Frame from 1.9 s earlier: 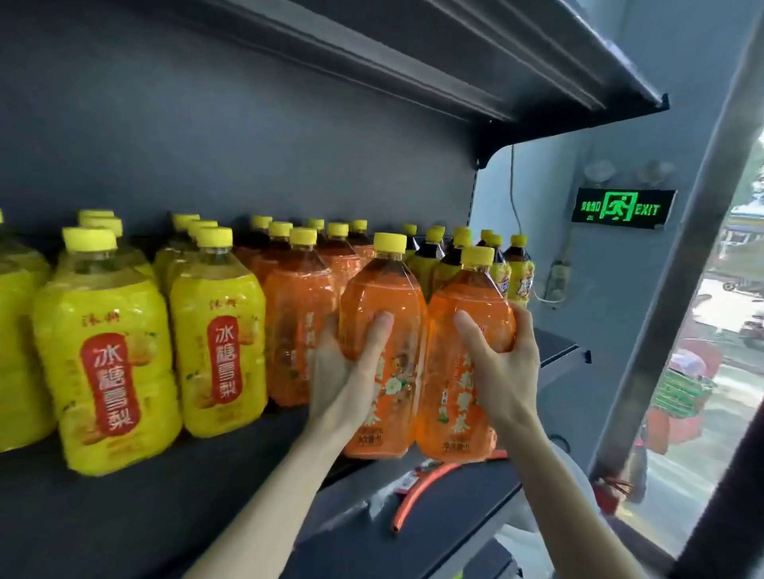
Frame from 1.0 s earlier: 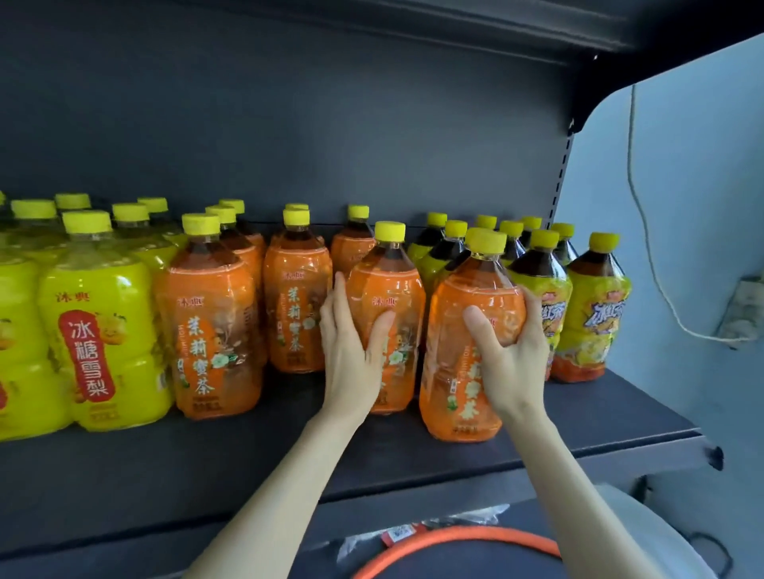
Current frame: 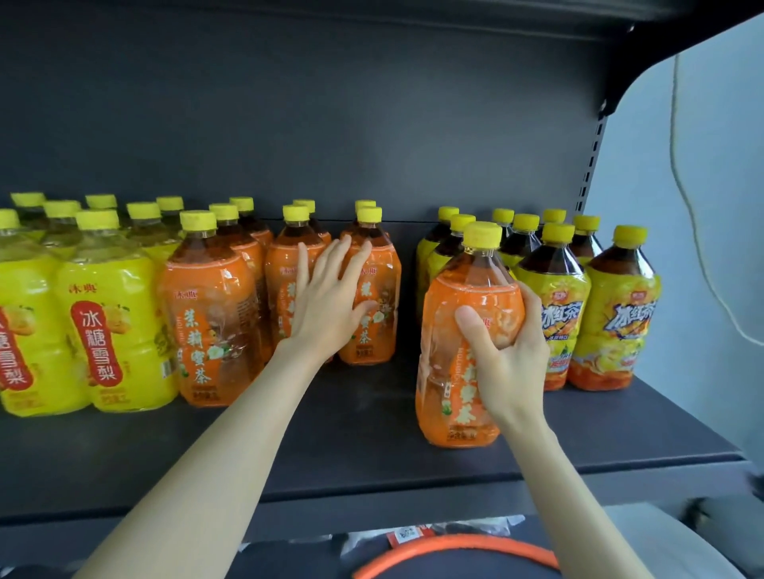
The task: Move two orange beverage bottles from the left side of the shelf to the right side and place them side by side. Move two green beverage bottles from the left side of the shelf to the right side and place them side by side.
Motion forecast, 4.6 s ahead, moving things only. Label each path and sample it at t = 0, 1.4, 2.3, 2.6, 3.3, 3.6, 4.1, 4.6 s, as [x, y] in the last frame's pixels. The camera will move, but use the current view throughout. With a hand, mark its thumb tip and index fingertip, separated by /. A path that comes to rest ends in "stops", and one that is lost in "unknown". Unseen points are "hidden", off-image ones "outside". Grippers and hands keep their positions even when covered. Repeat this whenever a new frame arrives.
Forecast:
orange jasmine tea bottle: [468, 340] [292, 328] [289, 315] stops
left hand: [372, 297]/[363, 236] [241, 305]/[220, 257] [233, 300]/[221, 258] [228, 310]/[217, 255] outside outside outside outside
right hand: [466, 312]/[506, 272] [273, 317]/[330, 253] [277, 307]/[320, 250] [280, 312]/[323, 249] outside outside outside outside

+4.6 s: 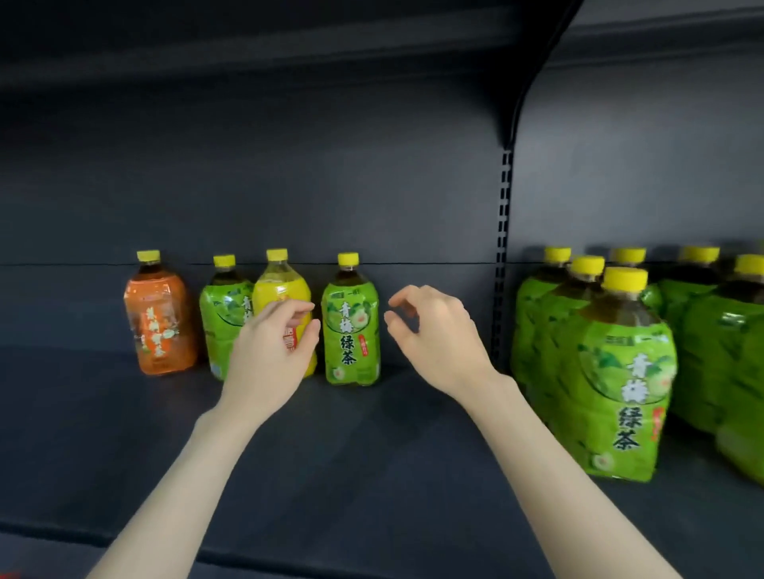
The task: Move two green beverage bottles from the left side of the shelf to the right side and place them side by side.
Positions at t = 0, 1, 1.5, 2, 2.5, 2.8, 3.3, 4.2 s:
green plum tea bottle: [224, 320] [224, 320] [233, 324] [230, 353] [275, 358] [577, 566] outside outside
green plum tea bottle: [351, 322] [339, 322] [323, 333] [297, 356] [398, 369] outside outside outside
left hand: [314, 319]/[314, 305] [273, 294]/[252, 272] [237, 312]/[201, 281] [210, 338]/[226, 327] [242, 317]/[276, 308] [606, 548]/[575, 468] outside outside
right hand: [387, 306]/[390, 299] [298, 301]/[353, 277] [278, 311]/[335, 286] [246, 337]/[304, 326] [362, 324]/[431, 300] unknown

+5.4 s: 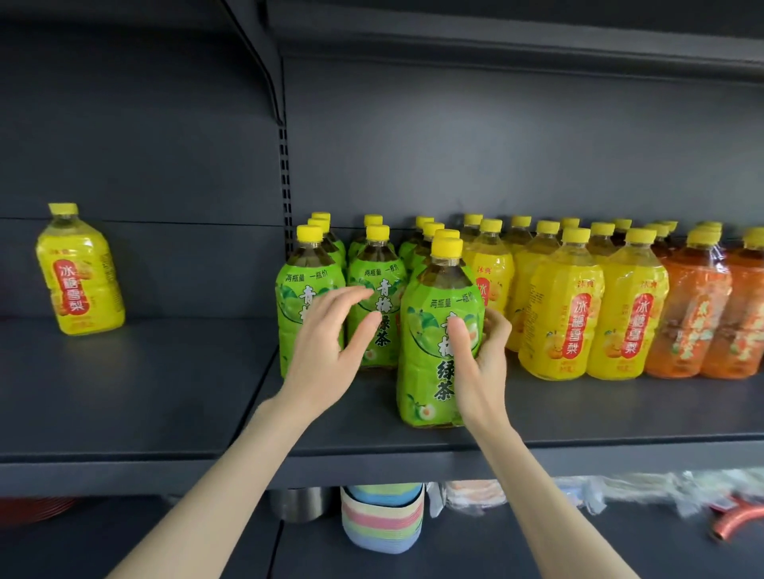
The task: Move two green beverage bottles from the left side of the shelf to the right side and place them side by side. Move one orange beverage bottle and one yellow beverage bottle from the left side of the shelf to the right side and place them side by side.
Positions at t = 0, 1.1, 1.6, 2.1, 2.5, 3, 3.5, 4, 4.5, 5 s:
green plum tea bottle: [441, 337] [379, 316] [376, 306] stops
yellow pear drink bottle: [80, 272] [80, 272] [80, 272] [80, 272] [80, 272] [80, 272] [80, 272] [80, 272] [79, 271] [50, 271]
left hand: [377, 311]/[376, 287] [375, 314]/[360, 271] [330, 300]/[272, 264] [331, 303]/[272, 279] [334, 303]/[280, 280] [321, 318]/[281, 290] [137, 293]/[142, 292] outside outside outside
right hand: [449, 316]/[472, 303] [384, 349]/[413, 286] [367, 364]/[394, 273] [370, 356]/[397, 272] [370, 357]/[397, 273] [380, 348]/[400, 288] [214, 266]/[228, 254] [12, 274]/[34, 273] [35, 255]/[96, 233] outside/[70, 236]

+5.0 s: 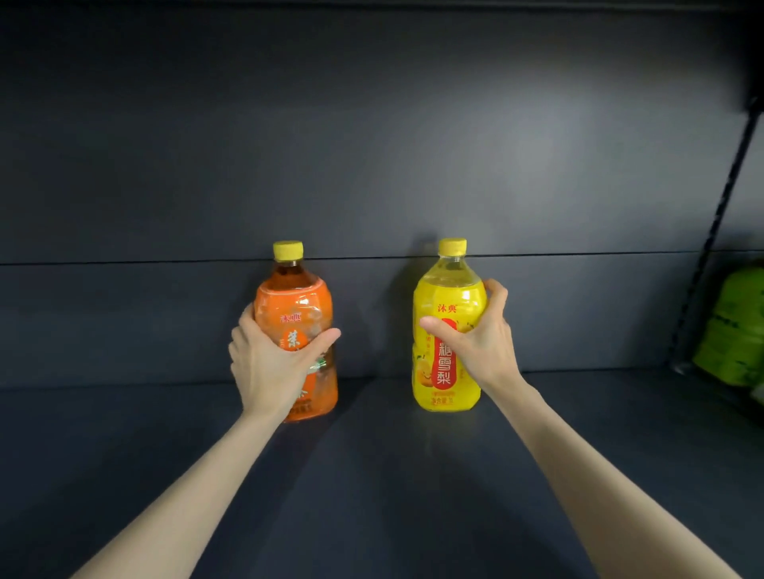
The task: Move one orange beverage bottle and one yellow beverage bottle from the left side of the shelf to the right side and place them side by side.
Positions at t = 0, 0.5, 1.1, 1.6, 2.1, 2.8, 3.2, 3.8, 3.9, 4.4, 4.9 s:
orange jasmine tea bottle: [296, 334] [344, 357] outside outside outside outside outside outside outside outside outside
yellow pear drink bottle: [449, 330] [453, 356] outside hidden outside outside outside outside outside outside outside
left hand: [335, 328]/[256, 300] [378, 348]/[325, 313] unknown
right hand: [418, 313]/[470, 281] [435, 327]/[465, 313] outside unknown

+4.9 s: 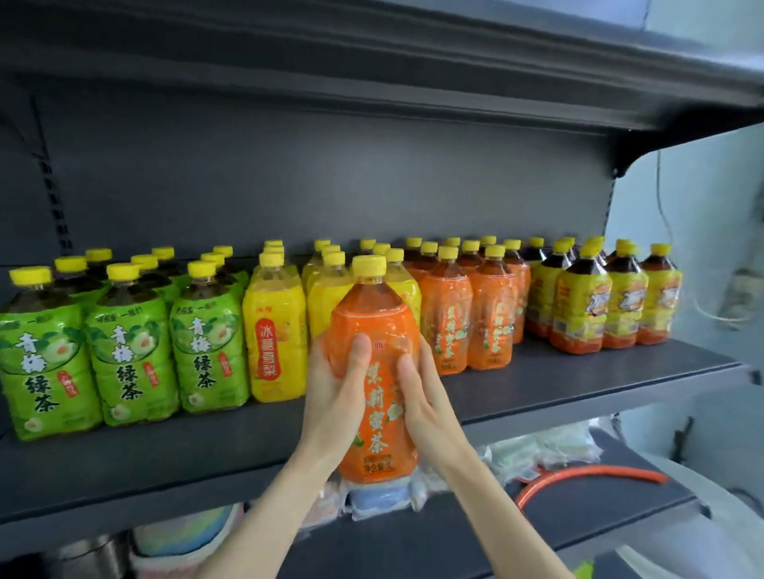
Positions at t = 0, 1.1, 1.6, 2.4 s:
orange jasmine tea bottle: [374, 374] [551, 309] [535, 303] [537, 302]
left hand: [362, 336]/[360, 312] [515, 292]/[499, 265] stops
right hand: [398, 357]/[399, 320] [566, 299]/[560, 285] [535, 314]/[546, 291] [539, 310]/[553, 283]

